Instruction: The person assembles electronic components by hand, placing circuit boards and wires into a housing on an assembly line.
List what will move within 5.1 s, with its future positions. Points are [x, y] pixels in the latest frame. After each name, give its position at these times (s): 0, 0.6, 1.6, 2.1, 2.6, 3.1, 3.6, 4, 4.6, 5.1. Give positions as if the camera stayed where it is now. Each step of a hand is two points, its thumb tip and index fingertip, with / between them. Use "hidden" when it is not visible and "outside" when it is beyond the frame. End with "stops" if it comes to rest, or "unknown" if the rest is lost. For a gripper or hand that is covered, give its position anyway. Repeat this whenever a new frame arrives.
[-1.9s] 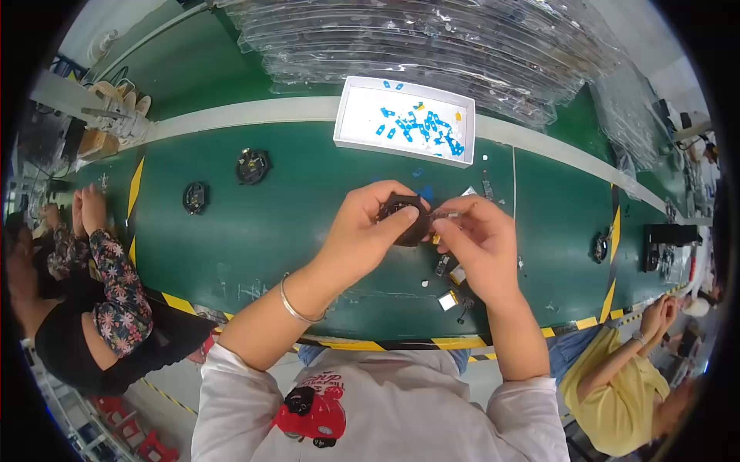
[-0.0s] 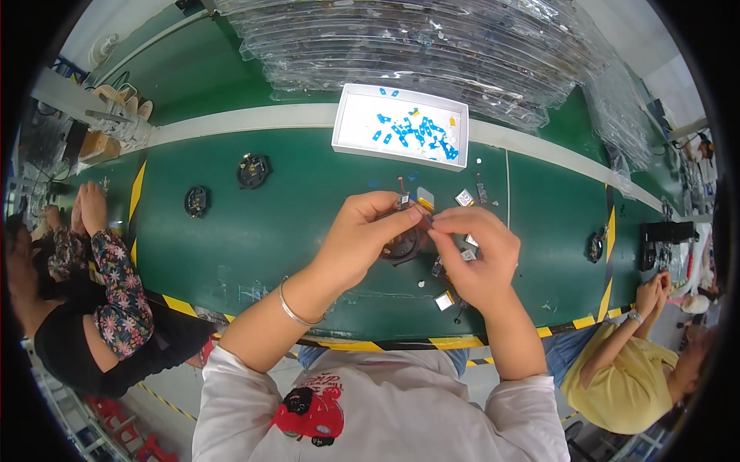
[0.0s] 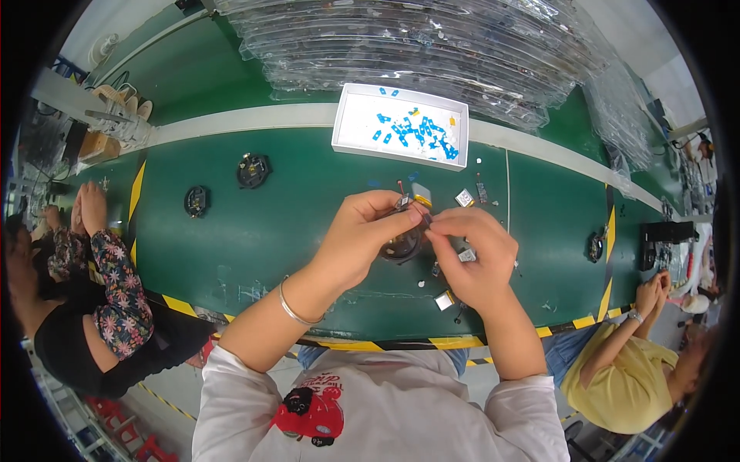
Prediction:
round black plastic housing: [401, 238] [397, 244] [417, 238] [420, 240] [418, 242] [414, 242] [409, 238] [569, 211] [589, 233] [589, 233]
circuit board with wired battery: [414, 201] [405, 199] [424, 196] [437, 206] [437, 207] [428, 205] [430, 211] hidden hidden hidden
circuit board with wired battery: [439, 267] [439, 267] [439, 267] [439, 267] [439, 267] [439, 267] [439, 267] [444, 267] [432, 255] [410, 237]
left hand: [413, 217]/[421, 213] [413, 221]/[416, 212] [417, 235]/[432, 204] [418, 239]/[434, 211] [419, 242]/[438, 211] [416, 238]/[430, 207] [416, 224]/[427, 217] [432, 256]/[447, 247] [423, 242]/[426, 246] [403, 218]/[407, 226]
right hand: [435, 230]/[439, 225] [434, 231]/[435, 227] [454, 230]/[460, 219] [437, 235]/[444, 228] [436, 234]/[444, 228] [435, 231]/[433, 224] [450, 220]/[448, 211] [588, 198]/[585, 198] [449, 236]/[436, 217] [439, 237]/[428, 212]

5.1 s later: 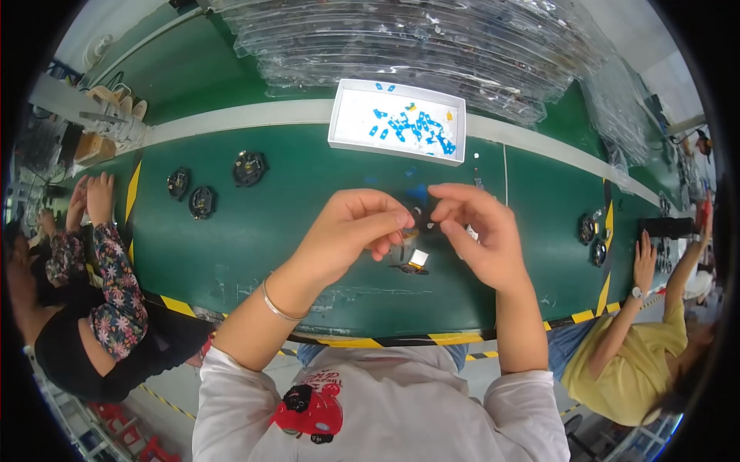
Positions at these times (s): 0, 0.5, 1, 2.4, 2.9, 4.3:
round black plastic housing: [249, 169] [249, 169] [249, 169] [249, 169] [317, 172] [397, 231]
circuit board with wired battery: [408, 233] [415, 244] [413, 237] [417, 206] [450, 204] [435, 240]
left hand: [401, 215]/[405, 222] [414, 234]/[424, 234] [410, 232]/[414, 229] [366, 190]/[368, 175] [327, 175]/[328, 164] [398, 234]/[413, 213]
right hand: [437, 232]/[425, 208] [428, 223]/[417, 217] [428, 225]/[428, 220] [430, 211]/[429, 198] [445, 205]/[448, 187] [428, 238]/[428, 228]

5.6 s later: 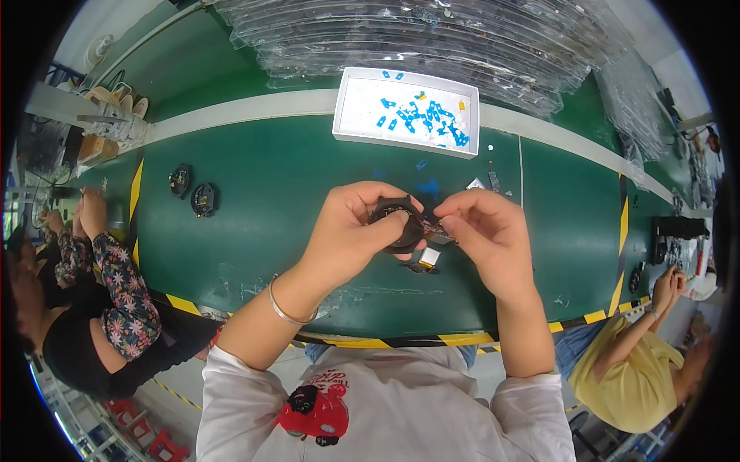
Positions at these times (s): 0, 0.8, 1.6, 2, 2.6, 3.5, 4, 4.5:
round black plastic housing: [398, 225] [398, 245] [383, 228] [389, 234] [377, 220] [393, 239] [383, 226] [396, 236]
circuit board with wired battery: [436, 229] [418, 213] [391, 185] [391, 190] [373, 176] [398, 192] [390, 183] [409, 191]
left hand: [401, 213]/[415, 206] [421, 229]/[414, 233] [399, 196]/[404, 201] [405, 198]/[408, 202] [387, 186]/[391, 185] [411, 209]/[414, 205] [402, 198]/[403, 199] [411, 207]/[419, 206]
right hand: [444, 224]/[440, 210] [443, 225]/[435, 210] [451, 211]/[448, 205] [435, 224]/[434, 217] [450, 212]/[445, 209] [435, 228]/[433, 221] [465, 209]/[455, 199] [435, 224]/[436, 212]

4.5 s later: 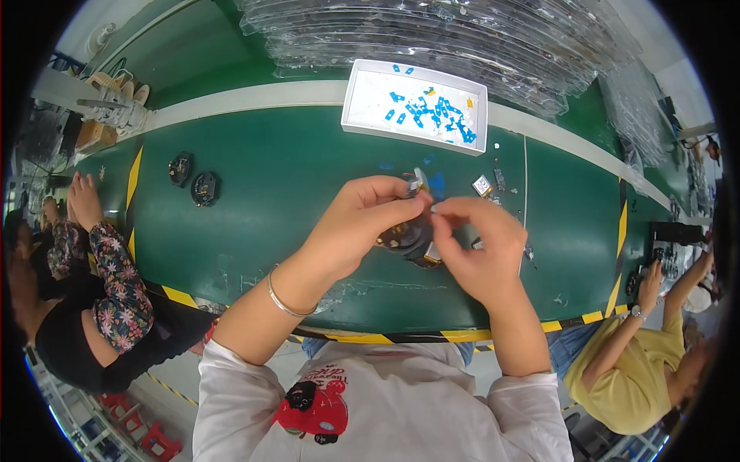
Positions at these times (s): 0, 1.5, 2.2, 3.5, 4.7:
round black plastic housing: [404, 230] [409, 227] [601, 198] hidden hidden
circuit board with wired battery: [416, 185] [430, 191] hidden hidden hidden
circuit board with wired battery: [431, 256] [431, 256] [436, 255] [429, 248] [417, 215]
left hand: [418, 201]/[425, 201] [419, 212]/[425, 204] [413, 271]/[425, 261] [428, 236]/[432, 229] [402, 196]/[396, 195]
right hand: [440, 219]/[443, 207] [467, 210]/[461, 198] [612, 200]/[611, 198] [440, 225]/[436, 215] [420, 215]/[423, 200]

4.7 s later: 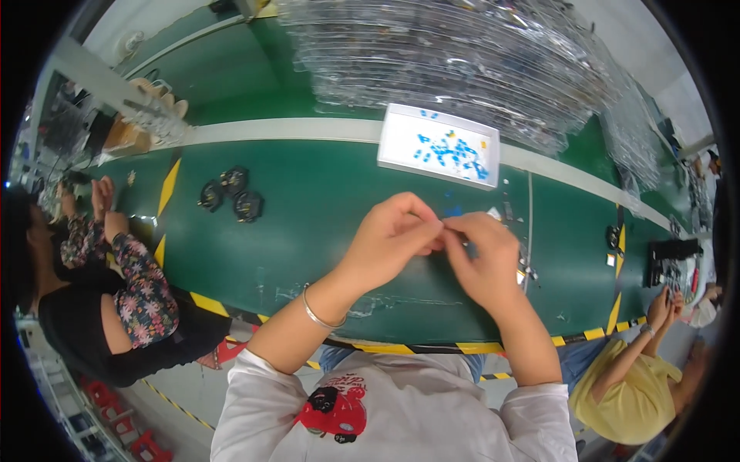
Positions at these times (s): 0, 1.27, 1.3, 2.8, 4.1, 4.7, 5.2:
round black plastic housing: [235, 180] [453, 204] [456, 205] [451, 241] [448, 252] [450, 265] [443, 255]
circuit board with wired battery: [445, 237] [499, 242] [501, 242] [482, 256] [479, 241] [475, 241] [452, 220]
left hand: [433, 222]/[428, 221] [454, 232]/[452, 184] [454, 229]/[453, 187] [454, 246]/[463, 227] [447, 242]/[455, 236] [465, 255]/[466, 247] [457, 237]/[461, 230]
right hand: [446, 238]/[449, 225] [483, 241]/[490, 233] [485, 241]/[491, 234] [470, 249]/[476, 242] [495, 235]/[496, 228] [494, 237]/[491, 230] [470, 256]/[473, 249]

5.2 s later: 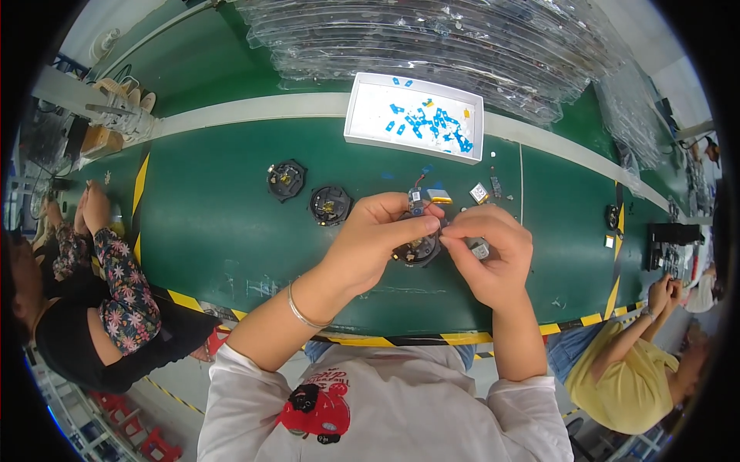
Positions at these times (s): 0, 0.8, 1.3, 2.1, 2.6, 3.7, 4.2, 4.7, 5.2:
round black plastic housing: [416, 241] [411, 239] [432, 229] [428, 238] [423, 238] [437, 237] [591, 251] [600, 256] [600, 256]
circuit board with wired battery: [425, 200] [423, 200] [441, 188] [442, 194] [435, 194] [452, 199] [606, 241] stops
circuit board with wired battery: [479, 193] [479, 193] [479, 193] [479, 193] [479, 193] [479, 193] [485, 191] [463, 194] [422, 211]
left hand: [433, 219]/[438, 211] [430, 221]/[434, 214] [426, 218]/[436, 195] [429, 236]/[443, 207] [426, 232]/[439, 208] [440, 226]/[445, 215] [486, 185]/[498, 180] [453, 183]/[466, 168] [421, 192]/[425, 197]
right hand: [450, 239]/[453, 232] [453, 220]/[442, 214] [461, 224]/[465, 211] [452, 232]/[450, 222] [446, 236]/[438, 225] [450, 240]/[457, 238] [599, 253]/[601, 255] [461, 200]/[468, 176] [441, 220]/[441, 186]

